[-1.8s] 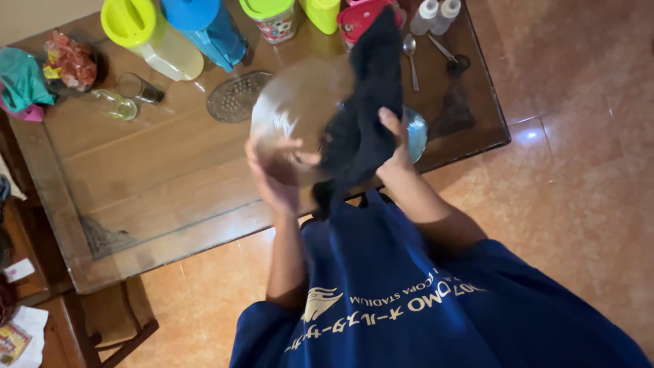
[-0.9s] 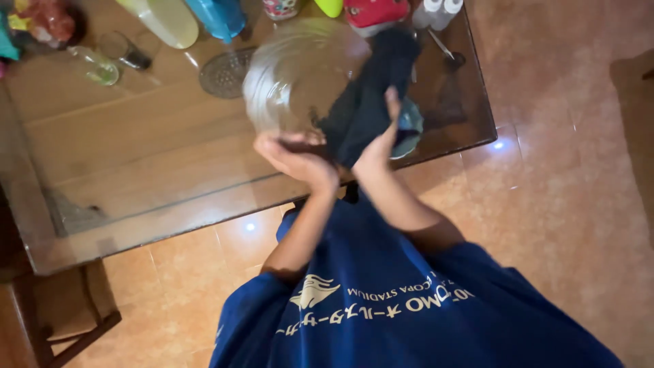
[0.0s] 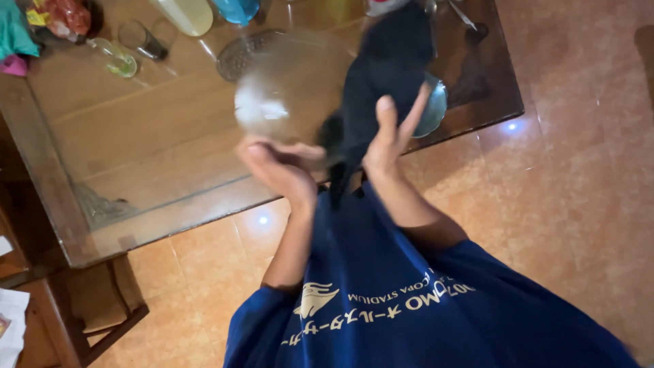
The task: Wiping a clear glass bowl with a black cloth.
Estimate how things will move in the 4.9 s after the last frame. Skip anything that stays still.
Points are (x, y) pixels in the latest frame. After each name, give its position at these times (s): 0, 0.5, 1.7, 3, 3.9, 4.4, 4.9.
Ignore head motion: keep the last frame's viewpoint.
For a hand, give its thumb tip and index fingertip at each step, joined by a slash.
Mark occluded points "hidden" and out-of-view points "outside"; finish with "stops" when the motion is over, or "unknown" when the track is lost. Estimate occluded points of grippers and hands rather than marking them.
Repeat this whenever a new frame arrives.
clear glass bowl: (305, 102) (286, 100) (324, 118) (307, 107) (310, 125) (326, 115) (324, 96)
black cloth: (380, 87) (314, 114) (333, 82) (315, 121) (343, 90) (386, 102) (380, 121)
left hand: (249, 148)/(268, 143) (233, 146)/(250, 135) (277, 143)/(266, 125) (257, 149)/(257, 133) (254, 174)/(271, 161) (246, 112)/(264, 94) (259, 162)/(279, 138)
right hand: (385, 102)/(417, 78) (323, 163)/(319, 133) (285, 152)/(272, 120) (307, 189)/(289, 168) (379, 73)/(373, 54) (409, 112)/(417, 72) (411, 114)/(398, 98)

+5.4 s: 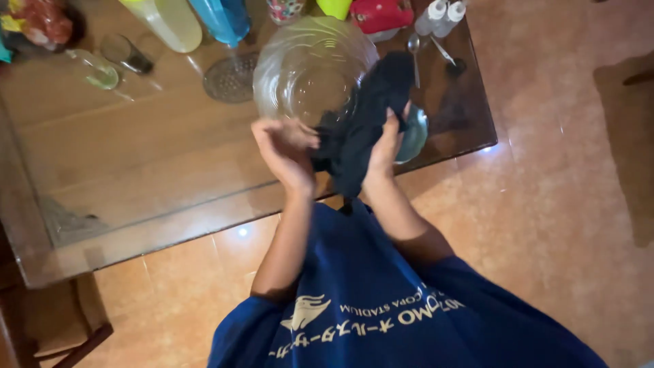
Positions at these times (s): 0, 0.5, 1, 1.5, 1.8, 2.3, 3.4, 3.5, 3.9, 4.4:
clear glass bowl: (317, 80) (277, 89) (276, 65) (316, 120) (298, 84) (340, 105) (314, 117) (314, 128) (302, 125) (370, 149)
black cloth: (366, 123) (330, 126) (345, 103) (378, 91) (363, 126) (421, 90) (343, 66) (316, 76) (350, 85) (459, 118)
left hand: (256, 132)/(276, 125) (232, 139)/(241, 131) (239, 141)/(245, 125) (248, 103)/(257, 80) (232, 144)/(220, 114) (260, 110)/(284, 97) (239, 141)/(262, 123) (259, 134)/(276, 126) (229, 176)/(240, 158) (270, 126)/(314, 94)
right hand: (389, 111)/(393, 93) (348, 110)/(359, 94) (367, 96)/(360, 76) (399, 96)/(394, 66) (385, 129)/(376, 111) (445, 87)/(438, 56) (360, 57)/(362, 14) (313, 115)/(316, 70) (382, 79)/(383, 53) (457, 116)/(433, 75)

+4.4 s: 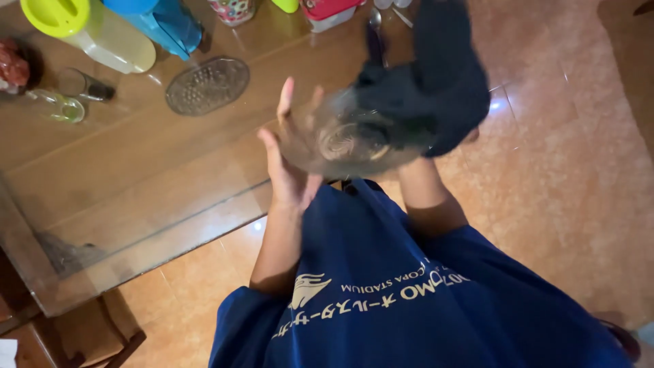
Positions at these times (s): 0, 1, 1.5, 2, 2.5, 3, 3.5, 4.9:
clear glass bowl: (353, 135) (340, 149) (324, 145) (308, 127) (279, 114) (273, 123) (322, 147) (320, 155)
black cloth: (434, 87) (329, 87) (310, 106) (328, 126) (315, 99) (320, 109) (320, 107) (331, 126)
left hand: (252, 131)/(290, 93) (305, 166)/(297, 105) (284, 164)/(277, 112) (244, 151)/(245, 101) (214, 143)/(209, 94) (213, 152)/(206, 106) (269, 154)/(264, 118) (274, 146)/(267, 109)
right hand: (432, 86)/(400, 50) (323, 115)/(305, 82) (308, 155)/(288, 117) (338, 165)/(323, 139) (317, 147)/(301, 128) (304, 155)/(292, 138) (322, 125)/(312, 103) (300, 153)/(293, 129)

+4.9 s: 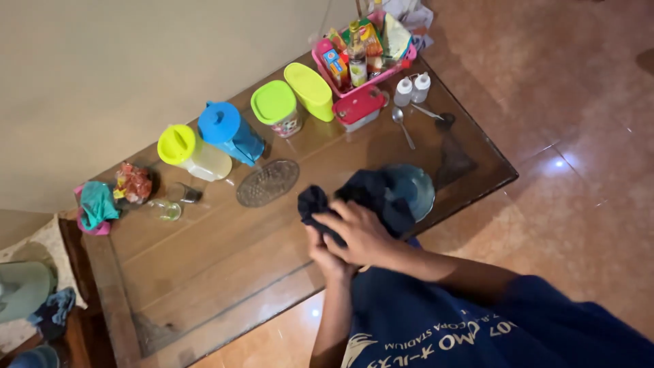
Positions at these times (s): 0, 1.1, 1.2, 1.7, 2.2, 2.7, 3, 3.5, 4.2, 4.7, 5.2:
clear glass bowl: (353, 230) (342, 213) (348, 205) (328, 200) (329, 200) (337, 221) (340, 215) (335, 210) (338, 206) (345, 205) (296, 204)
black cloth: (358, 204) (344, 177) (339, 179) (327, 207) (327, 209) (337, 213) (338, 213) (335, 206) (325, 185) (323, 180) (363, 210)
left hand: (312, 226)/(307, 197) (306, 232)/(293, 198) (311, 227)/(300, 195) (279, 234)/(290, 205) (274, 231)/(274, 200) (292, 230)/(287, 201) (293, 230)/(290, 204) (290, 233)/(287, 208) (306, 226)/(303, 192) (310, 228)/(308, 200) (274, 254)/(244, 229)
right hand: (334, 229)/(326, 211) (342, 207)/(332, 193) (332, 193)/(328, 172) (346, 248)/(346, 196) (384, 202)/(381, 193) (364, 253)/(323, 218) (357, 193)/(345, 180) (359, 238)/(341, 207) (338, 216)/(332, 180) (331, 213)/(318, 183) (371, 188)/(361, 174)

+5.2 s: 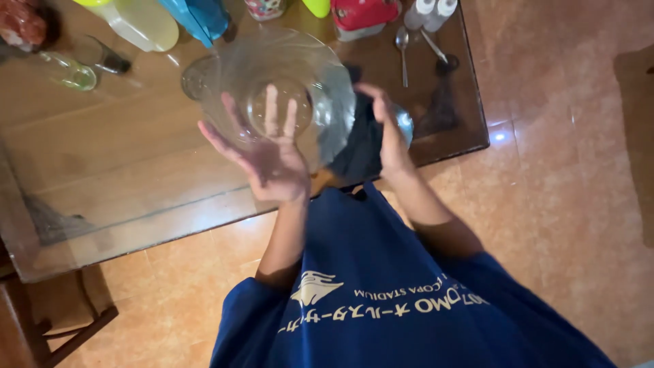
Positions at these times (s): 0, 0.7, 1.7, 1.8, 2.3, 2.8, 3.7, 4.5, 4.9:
clear glass bowl: (280, 102) (339, 132) (335, 132) (333, 119) (327, 121) (283, 141) (261, 121) (300, 138) (279, 132)
black cloth: (353, 133) (380, 102) (336, 72) (295, 98) (315, 145) (292, 139) (327, 125) (366, 75) (300, 109)
left hand: (241, 160)/(199, 118) (272, 143)/(289, 94) (288, 156)/(287, 114) (282, 151)/(285, 119) (275, 152)/(276, 118) (241, 181)/(237, 137) (223, 192)/(200, 152) (259, 170)/(257, 126) (243, 176)/(235, 136)
right hand: (370, 108)/(361, 87) (381, 111)/(382, 86) (335, 108)/(326, 74) (307, 132)/(294, 106) (326, 173)/(306, 155) (317, 160)/(296, 145) (337, 122)/(335, 77) (351, 76)/(372, 39) (306, 129)/(298, 112)

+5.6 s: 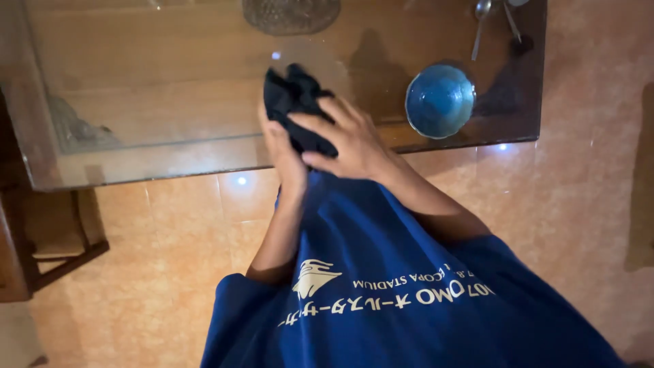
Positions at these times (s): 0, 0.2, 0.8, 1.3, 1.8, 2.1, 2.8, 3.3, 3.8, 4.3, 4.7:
clear glass bowl: (305, 97) (303, 110) (351, 106) (326, 107) (319, 101) (288, 101) (262, 89) (269, 72) (291, 92) (246, 86) (261, 89)
black cloth: (298, 110) (312, 129) (378, 129) (344, 102) (327, 52) (275, 61) (331, 119) (324, 123) (391, 60) (313, 57) (289, 57)
left hand: (276, 123)/(272, 91) (269, 120)/(263, 89) (279, 118)/(282, 103) (269, 126)/(285, 120) (284, 139)/(298, 140) (247, 139)/(268, 135) (203, 182)/(197, 144) (215, 153)/(233, 141) (237, 131)/(271, 117) (184, 142)/(217, 117) (216, 137)/(247, 116)
right hand: (304, 151)/(299, 115) (306, 175)/(298, 138) (405, 138)/(375, 95) (383, 125)/(399, 100) (337, 118)/(326, 98) (306, 123)/(287, 95) (363, 101)/(326, 70) (346, 113)/(319, 91) (395, 75)/(419, 40) (315, 61)/(316, 34) (293, 77)/(293, 41)

